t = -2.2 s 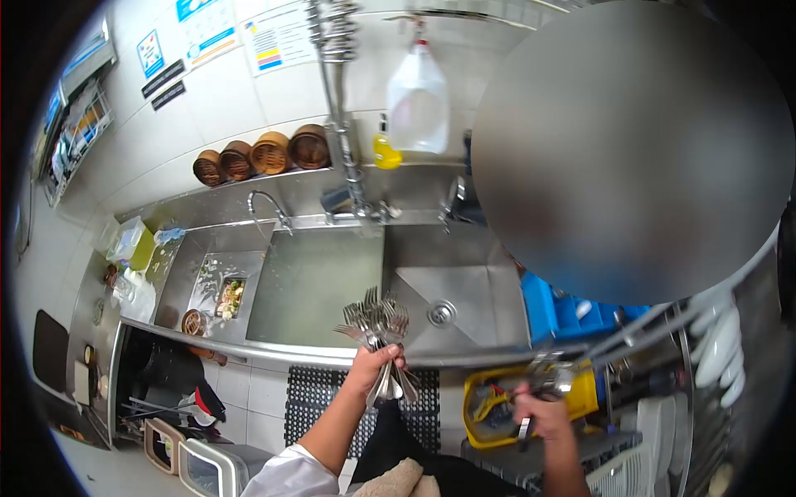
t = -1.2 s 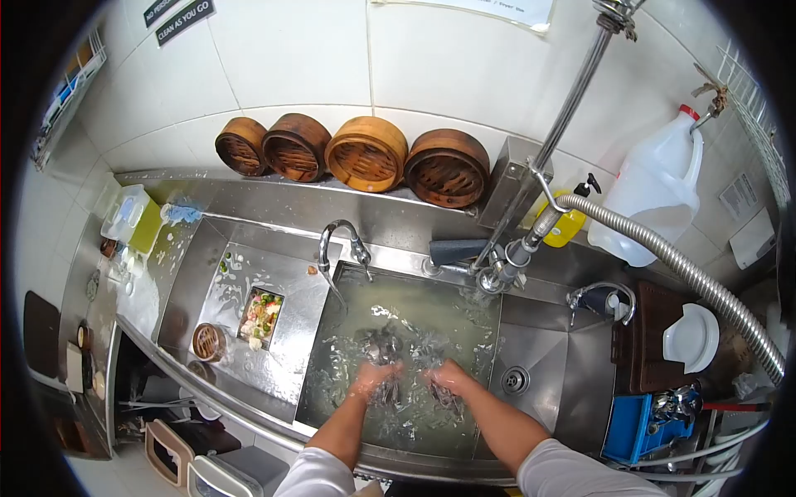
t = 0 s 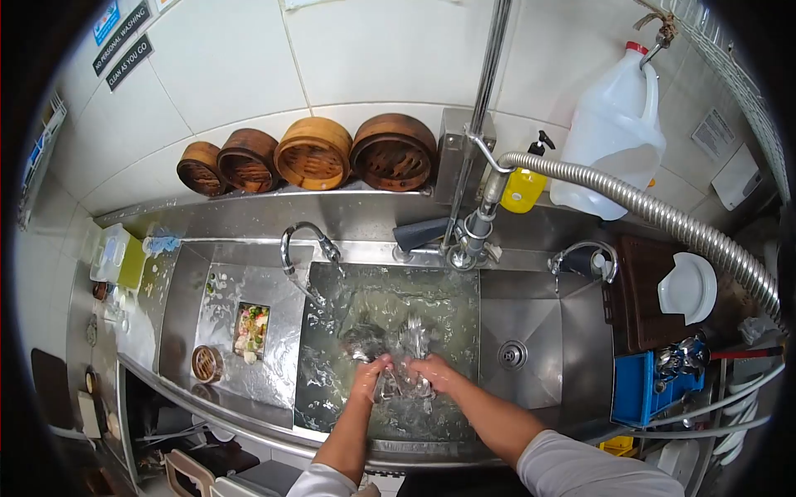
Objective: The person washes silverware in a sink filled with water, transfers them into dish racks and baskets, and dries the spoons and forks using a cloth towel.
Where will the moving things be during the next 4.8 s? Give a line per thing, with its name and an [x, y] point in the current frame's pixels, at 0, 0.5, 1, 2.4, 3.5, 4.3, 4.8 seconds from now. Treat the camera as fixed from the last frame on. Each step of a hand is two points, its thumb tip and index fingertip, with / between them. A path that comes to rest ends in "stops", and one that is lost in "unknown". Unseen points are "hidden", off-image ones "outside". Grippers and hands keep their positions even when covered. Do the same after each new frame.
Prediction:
large bunch of metal forks: [371, 353] [366, 352] [374, 353] [393, 366] [417, 374] [699, 389] [684, 382]
small bunch of metal forks: [417, 350] [427, 355] [429, 361] [449, 327] [564, 365] [682, 389] [676, 393]
left hand: [384, 354]/[387, 358] [383, 360]/[382, 360] [393, 368]/[388, 352] [404, 378]/[404, 361] [439, 368]/[434, 368] [702, 404]/[702, 394] [681, 399]/[689, 386]
right hand: [407, 363]/[406, 367] [408, 355]/[410, 357] [418, 369]/[418, 372] [430, 322]/[421, 319] [566, 373]/[564, 358] [680, 389]/[683, 382] [671, 406]/[678, 385]

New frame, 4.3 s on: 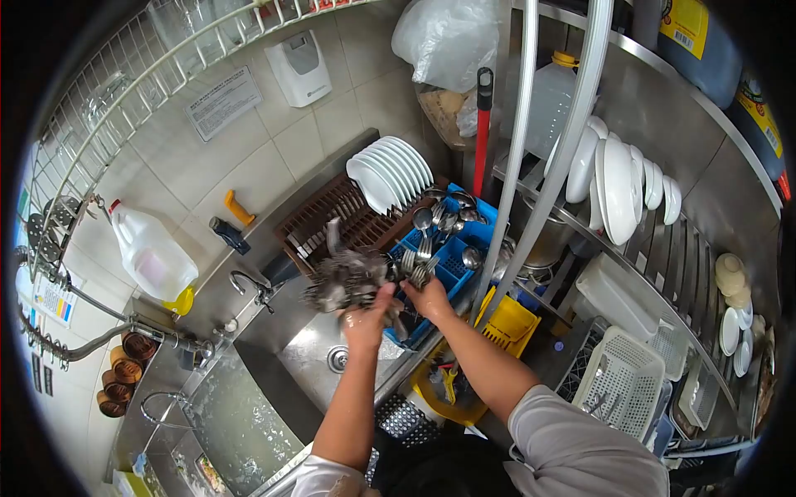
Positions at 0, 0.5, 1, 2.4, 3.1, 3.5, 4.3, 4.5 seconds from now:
large bunch of metal forks: [352, 286] [384, 277] [388, 286] [401, 282] [382, 274] stops
small bunch of metal forks: [417, 273] [420, 281] [414, 306] stops
bunch of large metal spoons: [596, 415] [596, 415] [596, 415] [596, 415] [595, 409] [586, 414] [600, 384] [603, 383]
left hand: [389, 287]/[375, 280] [408, 290]/[400, 271] [412, 316]/[379, 273] [424, 313]/[429, 303] [596, 433]/[602, 415] [590, 417]/[594, 407] [622, 373]/[614, 372] [630, 365]/[629, 364]
right hand: [403, 280]/[410, 268] [419, 300]/[415, 273] [438, 267]/[431, 253] [655, 444]/[653, 440] [664, 393]/[661, 395] [614, 441]/[609, 431] [648, 403]/[638, 405] [647, 407]/[641, 403]

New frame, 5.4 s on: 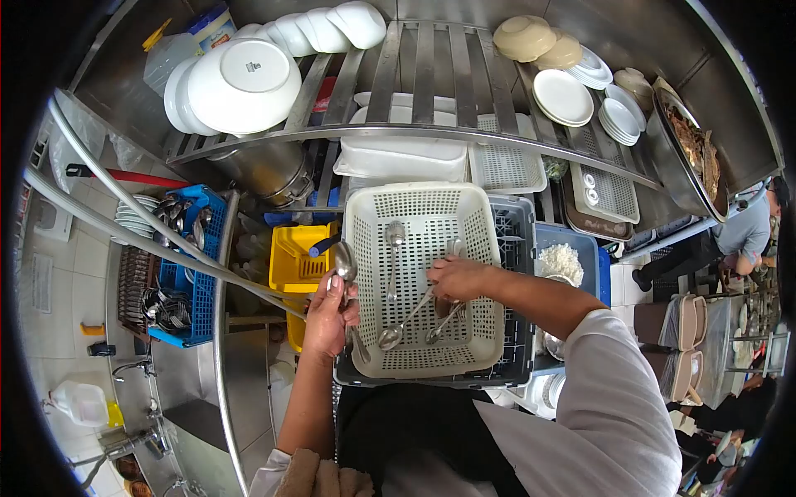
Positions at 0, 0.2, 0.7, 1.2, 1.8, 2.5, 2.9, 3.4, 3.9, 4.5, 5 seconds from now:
bunch of large metal spoons: [346, 286] [330, 295] [331, 320] [383, 271] [396, 239] [234, 403] [203, 474] [204, 496] [201, 495] [181, 485] [215, 472]
small metal utensils: [440, 327] [440, 327] [440, 327] [440, 327] [450, 295] [392, 304] [387, 262] [131, 272] [155, 265] hidden hidden
left hand: [339, 274]/[347, 264] [313, 287]/[332, 257] [317, 288]/[333, 276] [381, 240]/[393, 241] [402, 254]/[382, 242] [239, 402]/[230, 385] [197, 467]/[205, 471] [196, 490]/[190, 483] [194, 489]/[190, 484] [177, 479]/[177, 475] [214, 474]/[213, 470]
right hand: [452, 297]/[445, 294] [442, 284]/[438, 277] [412, 316]/[406, 306] [398, 270]/[400, 267] [451, 297]/[446, 299] [408, 307]/[403, 299] [382, 285]/[379, 273] [127, 283]/[129, 284] [153, 281]/[157, 278] [167, 474]/[172, 476] [211, 465]/[216, 464]

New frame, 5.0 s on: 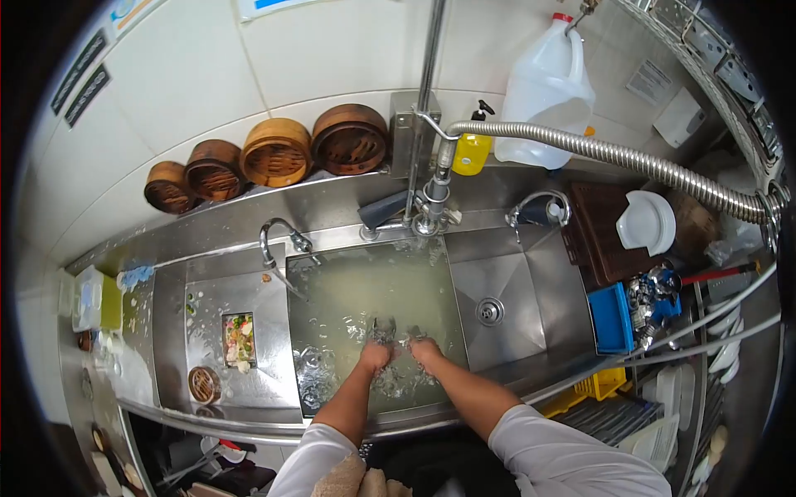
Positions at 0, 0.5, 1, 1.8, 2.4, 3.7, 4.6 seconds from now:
bunch of large metal spoons: [391, 340] [404, 342] [439, 317] [666, 299] [672, 312] hidden hidden
tan cloth towel: [354, 480] [354, 480] [354, 480] [354, 480] hidden [609, 444] [386, 452]
left hand: [391, 343]/[394, 338] [407, 331]/[407, 337] [452, 299]/[452, 311] [668, 308]/[670, 292] [674, 320]/[677, 297] outside outside/[273, 475]
right hand: [406, 337]/[412, 345] [408, 340]/[406, 339] [482, 352]/[478, 326] [626, 433]/[624, 418] [681, 454]/[682, 444] outside outside

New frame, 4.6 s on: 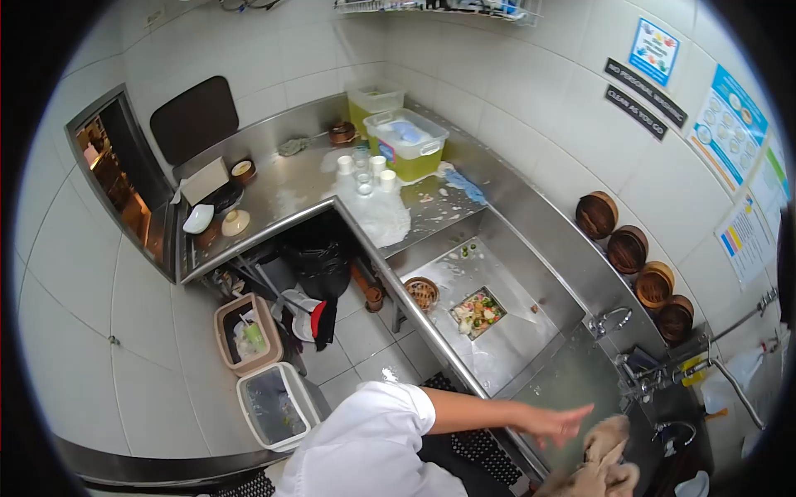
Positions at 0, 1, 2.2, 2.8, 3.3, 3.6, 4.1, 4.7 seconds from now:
tan cloth towel: [601, 462] outside hidden hidden hidden hidden hidden hidden

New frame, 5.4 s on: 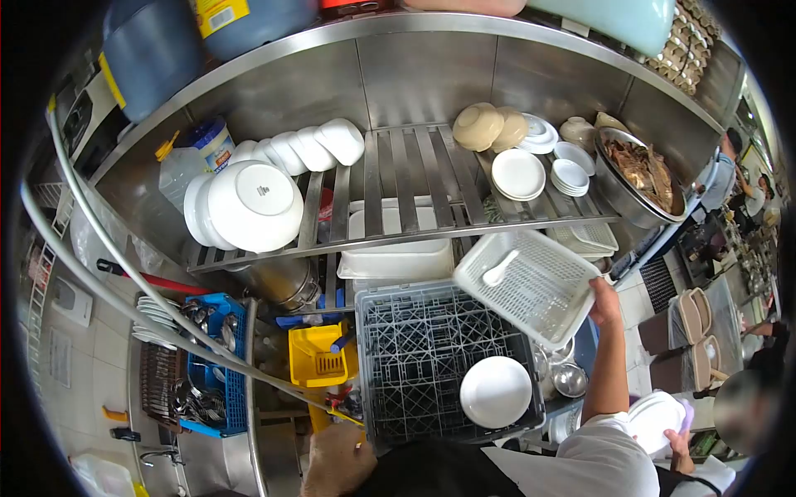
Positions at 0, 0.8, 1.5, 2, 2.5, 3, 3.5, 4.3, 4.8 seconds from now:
small white perforated basket: [527, 286] [418, 313] [418, 313] [418, 313] [418, 313] [418, 313] [418, 313] [418, 313] [431, 340]
white ceramic soup spoon: [500, 268] [396, 337] [382, 433] [490, 335] [588, 256] [529, 247] [490, 304] [510, 325] [498, 311]
tan cloth towel: [340, 460] outside [258, 437] [336, 454] [408, 319] [433, 324] [432, 324] [438, 331] [438, 329]
left hand: [372, 438]/[359, 432] [329, 465]/[335, 457] [210, 423]/[220, 398] [261, 425]/[281, 407] [260, 296]/[276, 277] [329, 298]/[326, 277] [401, 340]/[387, 321] [390, 363]/[375, 377] [399, 365]/[380, 365]
right hand: [591, 276]/[580, 270] [385, 326]/[402, 318] [332, 476]/[318, 458] [415, 380]/[422, 364] [569, 253]/[566, 239] [505, 231]/[511, 229] [470, 287]/[477, 284] [496, 322]/[508, 314] [493, 317]/[499, 310]

